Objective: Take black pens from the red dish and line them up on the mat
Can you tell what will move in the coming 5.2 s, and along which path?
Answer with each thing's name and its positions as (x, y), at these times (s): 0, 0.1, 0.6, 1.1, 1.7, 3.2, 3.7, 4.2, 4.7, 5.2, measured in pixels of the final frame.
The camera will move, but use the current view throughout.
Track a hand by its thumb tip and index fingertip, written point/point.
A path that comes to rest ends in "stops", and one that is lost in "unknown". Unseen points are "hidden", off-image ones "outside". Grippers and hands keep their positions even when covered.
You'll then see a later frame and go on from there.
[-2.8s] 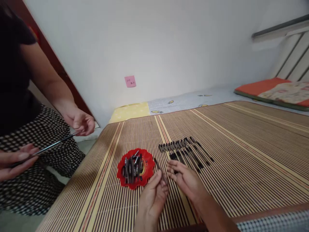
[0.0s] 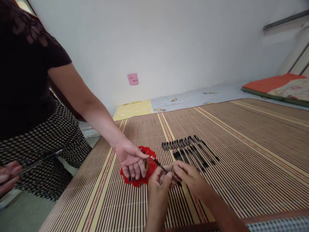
black pen with clear barrel: (165, 170) (170, 173) (168, 171) (163, 165) (158, 167) (150, 168) (156, 170) (162, 172) (169, 178) (173, 168)
thin black pen refill: hidden hidden hidden hidden hidden (163, 167) (166, 169) (178, 160) (181, 161) (213, 138)
left hand: (173, 171)/(173, 168) (175, 174)/(177, 170) (170, 171)/(170, 175) (158, 165)/(156, 167) (155, 163)/(157, 162) (155, 164)/(153, 164) (158, 165)/(154, 169) (167, 168)/(167, 164) (174, 172)/(172, 169) (179, 164)/(174, 160)
right hand: (173, 167)/(171, 174) (174, 163)/(172, 167) (181, 157)/(177, 161) (178, 160)/(174, 161) (172, 166)/(168, 163) (168, 168)/(166, 165) (171, 170)/(164, 170) (182, 162)/(179, 162) (183, 164)/(182, 164) (215, 144)/(214, 145)

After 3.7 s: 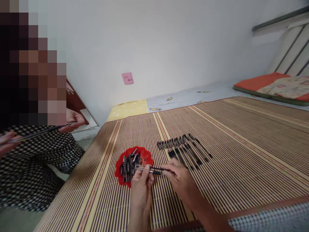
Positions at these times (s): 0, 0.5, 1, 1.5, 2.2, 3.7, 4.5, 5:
black pen with clear barrel: (149, 171) (156, 172) (163, 178) (166, 167) (163, 165) (169, 166) stops
thin black pen refill: (159, 169) (172, 159) (175, 160) (205, 136) (170, 163) hidden hidden hidden
left hand: (151, 165)/(148, 169) (161, 168)/(160, 164) (168, 172)/(166, 168) (172, 163)/(167, 160) (165, 168)/(162, 160) (123, 206)/(127, 199) (149, 208)/(152, 203) unknown
right hand: (164, 170)/(158, 170) (175, 161)/(173, 161) (177, 163)/(176, 163) (206, 142)/(206, 143) (176, 170)/(174, 170) (179, 170)/(174, 171) (181, 170)/(177, 172) (177, 174)/(174, 172)

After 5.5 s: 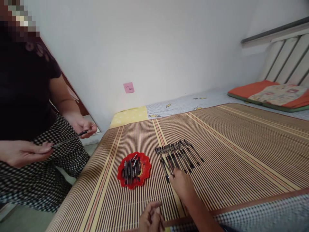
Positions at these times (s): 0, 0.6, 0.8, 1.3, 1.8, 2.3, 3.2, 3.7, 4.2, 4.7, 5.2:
black pen with clear barrel: (168, 168) (170, 169) (168, 167) (163, 168) (166, 165) (161, 175) (156, 167) stops
thin black pen refill: hidden hidden hidden hidden hidden hidden hidden (170, 174) (169, 172) (172, 164) (168, 176)
left hand: (159, 205)/(162, 205) (163, 165)/(164, 169) (162, 166)/(162, 172) (163, 167)/(163, 164) unknown
right hand: (174, 175)/(174, 176) (178, 168)/(181, 172) (179, 168)/(181, 171) (176, 166)/(176, 173) (171, 164)/(169, 168) (174, 167)/(176, 173) (167, 173)/(168, 173) (167, 174)/(167, 175) (169, 173)/(168, 174) (174, 168)/(172, 169) (169, 173)/(169, 180)

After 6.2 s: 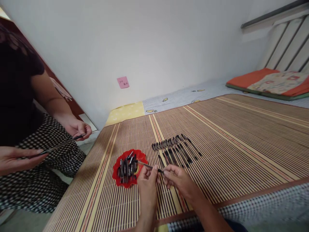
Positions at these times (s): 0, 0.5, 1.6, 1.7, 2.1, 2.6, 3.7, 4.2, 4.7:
black pen with clear barrel: (151, 167) (146, 165) (134, 166) (133, 166) (134, 168) (137, 169) (157, 166) (163, 166) (161, 161)
thin black pen refill: (163, 171) (160, 169) (163, 170) (163, 171) (162, 172) (162, 176) (169, 163) hidden hidden
left hand: (157, 165)/(156, 171) (151, 163)/(151, 166) (142, 163)/(141, 165) (141, 163)/(140, 166) (140, 163)/(139, 167) (143, 165)/(140, 168) (164, 169)/(163, 167) (167, 167)/(168, 165) (163, 168)/(165, 160)
right hand: (163, 171)/(163, 173) (165, 169)/(167, 173) (166, 170)/(164, 170) (166, 171)/(163, 168) (164, 173)/(163, 174) (167, 170)/(165, 181) (172, 169)/(171, 170) (167, 171)/(166, 173) (176, 163)/(177, 165)

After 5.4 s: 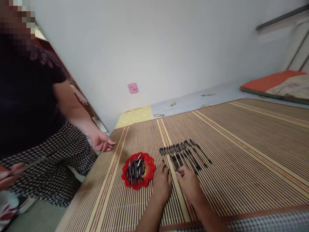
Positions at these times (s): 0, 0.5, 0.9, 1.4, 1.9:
black pen with clear barrel: (164, 165) (164, 165) (165, 171) stops
left hand: (168, 175)/(172, 169) (166, 174)/(169, 169) (152, 176)/(155, 169) (159, 197)/(165, 187) (176, 204)/(179, 211)
right hand: (176, 171)/(176, 173) (174, 173)/(174, 172) (173, 176)/(174, 176) (179, 176)/(175, 175) (183, 174)/(181, 174)

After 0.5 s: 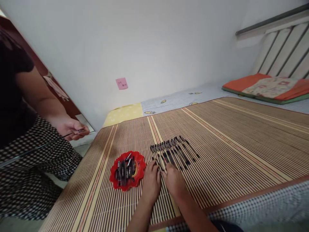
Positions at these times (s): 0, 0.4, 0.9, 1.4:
black pen with clear barrel: (155, 163) (156, 169) stops
left hand: (157, 171)/(160, 166) (142, 176)/(146, 168) (150, 196)/(156, 186) (168, 202)/(170, 209)
right hand: (164, 170)/(165, 169) (164, 173)/(165, 173) (169, 172)/(166, 172) (174, 170)/(171, 171)

